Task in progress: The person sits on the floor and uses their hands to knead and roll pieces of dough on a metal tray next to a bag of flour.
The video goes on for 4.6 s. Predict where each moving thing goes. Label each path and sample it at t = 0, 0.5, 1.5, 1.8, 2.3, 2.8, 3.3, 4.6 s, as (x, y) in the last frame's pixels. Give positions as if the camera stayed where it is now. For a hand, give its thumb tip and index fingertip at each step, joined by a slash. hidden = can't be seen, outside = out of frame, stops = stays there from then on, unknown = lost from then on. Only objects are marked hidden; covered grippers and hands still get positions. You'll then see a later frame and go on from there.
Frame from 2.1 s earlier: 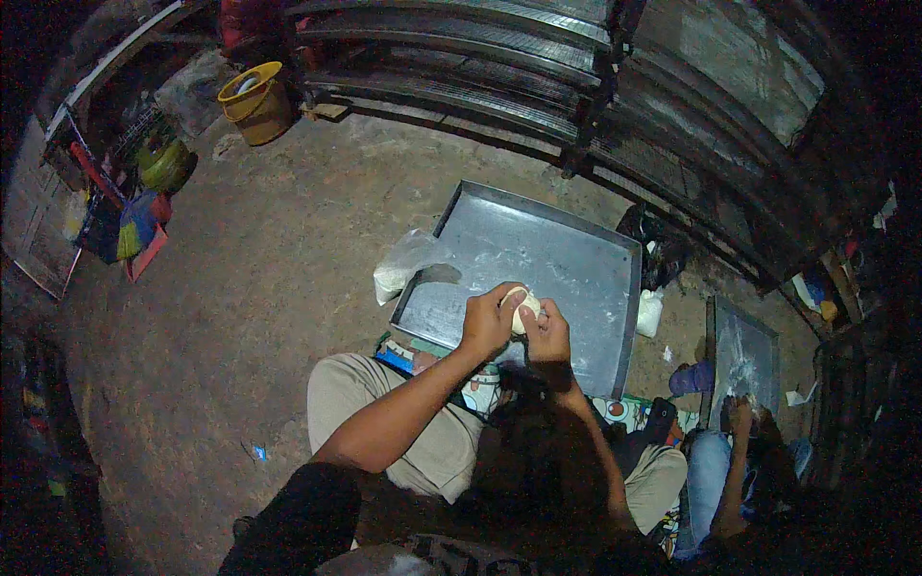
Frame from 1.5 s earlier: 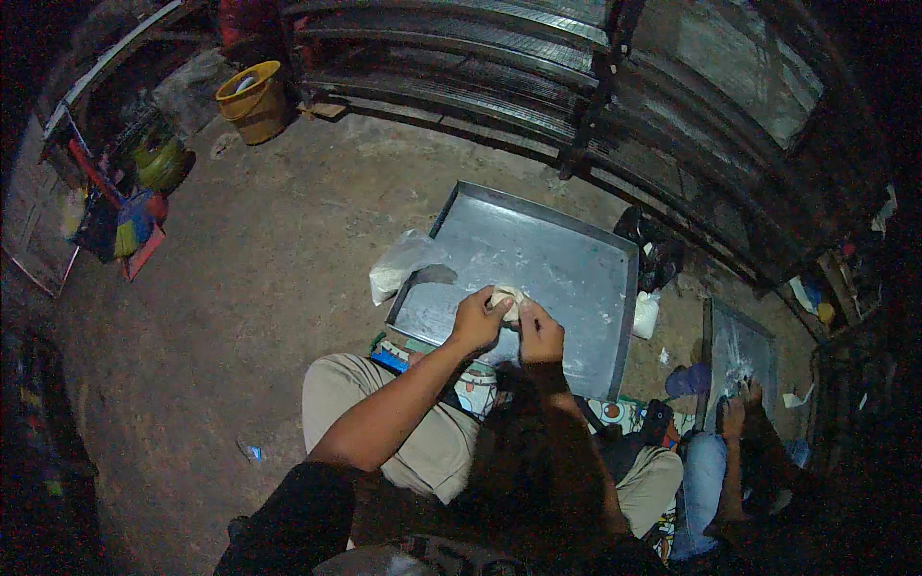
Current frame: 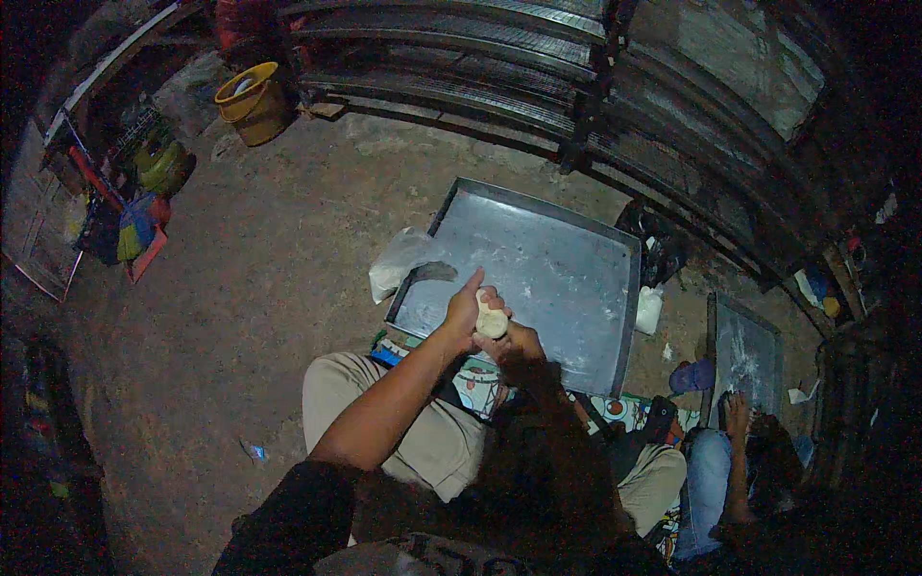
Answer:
pale lump of dough: (490, 317) (531, 322) (527, 312) (525, 317) (496, 306) (500, 319) (515, 318) (497, 310)
left hand: (478, 266)/(481, 300) (519, 289)/(553, 301) (521, 297)/(529, 299) (519, 300)/(524, 302) (493, 275)/(501, 295) (500, 272)/(516, 304) (515, 284)/(534, 298) (491, 271)/(506, 303)
right hand: (476, 343)/(485, 334) (515, 327)/(516, 320) (524, 317)/(526, 310) (530, 312)/(533, 320) (488, 333)/(507, 304) (486, 341)/(510, 296) (503, 326)/(516, 317) (495, 323)/(505, 290)

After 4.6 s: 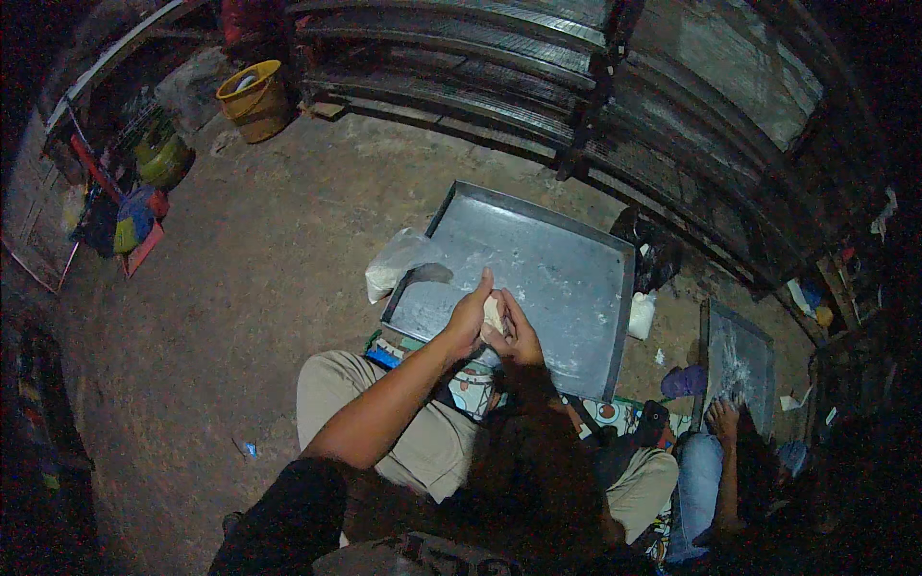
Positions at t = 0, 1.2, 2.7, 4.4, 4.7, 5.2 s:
pale lump of dough: (493, 312) (522, 318) (509, 320) (475, 316) (484, 306) (487, 330)
left hand: (487, 274)/(502, 305) (524, 306)/(542, 314) (515, 298)/(526, 318) (448, 254)/(468, 287) (456, 261)/(489, 274) (498, 272)/(500, 286)
right hand: (490, 325)/(501, 293) (522, 315)/(514, 318) (513, 318)/(507, 302) (477, 341)/(486, 309) (481, 342)/(493, 306) (481, 342)/(489, 321)

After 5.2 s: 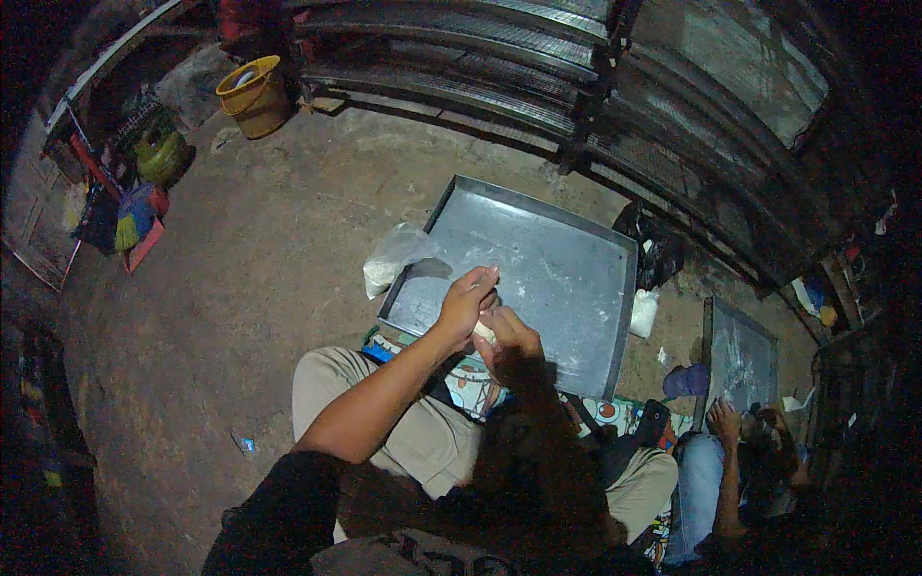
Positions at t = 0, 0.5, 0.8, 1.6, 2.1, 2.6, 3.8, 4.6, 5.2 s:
pale lump of dough: (484, 327) (489, 310) (500, 315) (508, 324) (508, 299) (525, 303) (526, 308) (519, 310) (521, 317)
left hand: (495, 267)/(497, 282) (479, 263)/(517, 277) (496, 276)/(525, 278) (517, 300)/(526, 272) (500, 285)/(516, 286) (525, 308)/(532, 282) (528, 321)/(531, 297) (497, 280)/(529, 279) (519, 307)/(536, 297)
right hand: (477, 339)/(485, 317) (488, 339)/(507, 299) (496, 330)/(517, 295) (503, 323)/(511, 323) (517, 307)/(514, 295) (538, 302)/(533, 315) (534, 308)/(535, 304) (512, 313)/(520, 309) (522, 315)/(512, 316)

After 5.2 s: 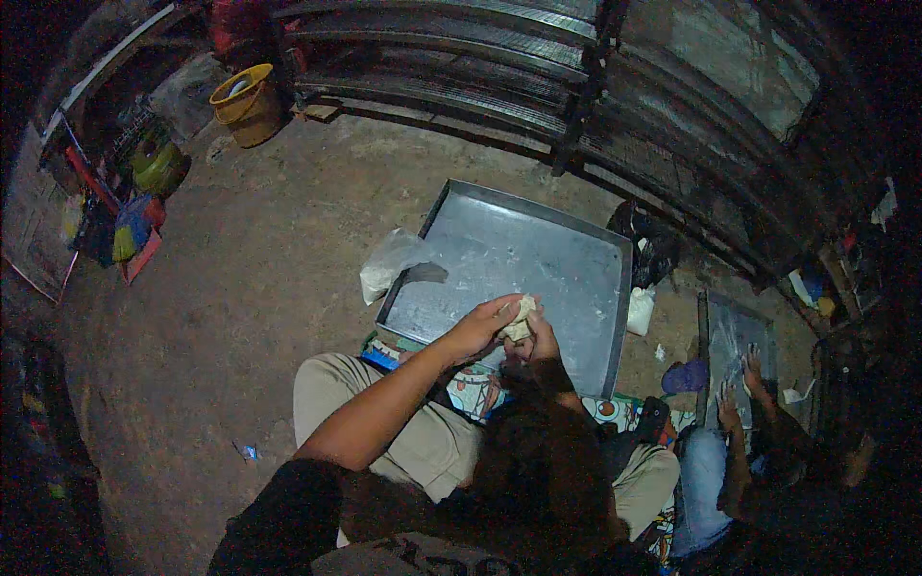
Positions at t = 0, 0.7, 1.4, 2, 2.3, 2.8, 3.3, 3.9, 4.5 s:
pale lump of dough: (519, 318) (531, 306) (518, 313) (499, 309) (506, 313) (506, 303) (500, 306) (455, 287) (473, 295)
left hand: (516, 309)/(533, 299) (518, 300)/(530, 293) (515, 307)/(525, 307) (494, 282)/(505, 300) (519, 318)/(521, 312) (517, 305)/(515, 301) (513, 303)/(512, 300) (465, 283)/(456, 277) (477, 294)/(472, 290)
right hand: (520, 317)/(510, 318) (516, 311)/(535, 297) (515, 318)/(531, 316) (488, 326)/(509, 289) (506, 328)/(514, 309) (508, 316)/(515, 295) (505, 322)/(538, 293) (509, 339)/(523, 337) (506, 346)/(521, 345)

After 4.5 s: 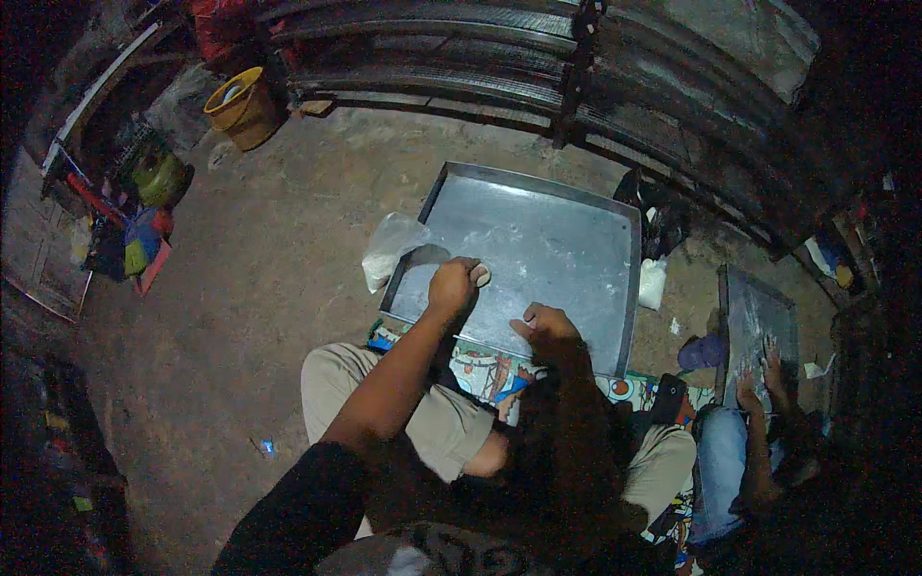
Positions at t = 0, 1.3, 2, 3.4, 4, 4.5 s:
pale lump of dough: (480, 275) (525, 270) (493, 226) (532, 262) (525, 288) (471, 265)
left hand: (483, 273)/(478, 270) (527, 279)/(529, 264) (501, 229)/(493, 221) (535, 269)/(535, 260) (523, 292)/(529, 285) (471, 250)/(475, 257)

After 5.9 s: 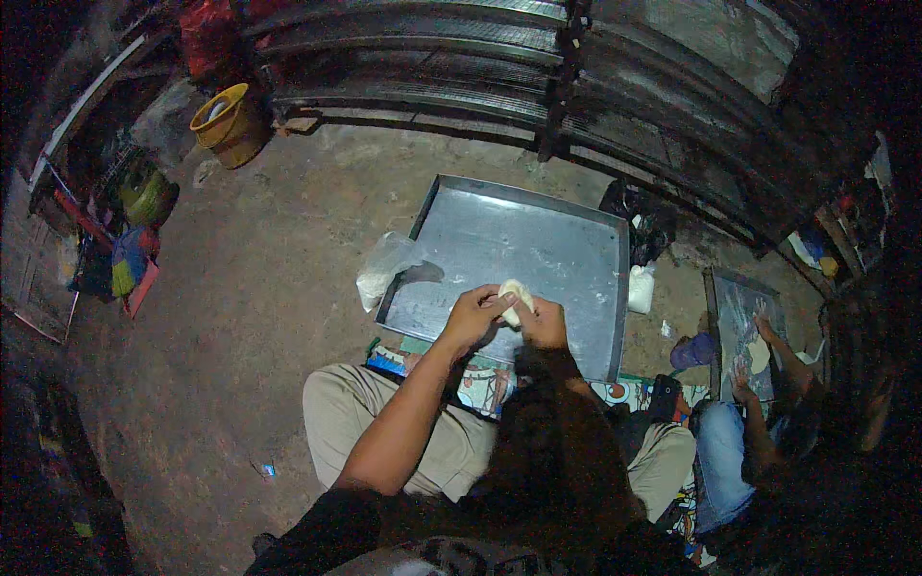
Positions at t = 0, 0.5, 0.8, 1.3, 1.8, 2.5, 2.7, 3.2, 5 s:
pale lump of dough: (514, 302) (502, 308) (509, 301) (516, 297) (516, 295) (513, 307) (515, 308) (496, 299) (495, 313)
left hand: (511, 297)/(513, 298) (500, 290)/(494, 296) (505, 288)/(503, 299) (510, 301)/(500, 298) (508, 299)/(501, 298) (516, 317)/(515, 289) (513, 312)/(516, 300) (493, 287)/(487, 298) (499, 281)/(503, 308)
right hand: (516, 297)/(513, 305) (508, 299)/(496, 307) (512, 292)/(503, 299) (516, 296)/(515, 290) (503, 318)/(527, 274) (509, 324)/(512, 309) (512, 322)/(516, 314) (493, 315)/(505, 309) (507, 312)/(484, 332)

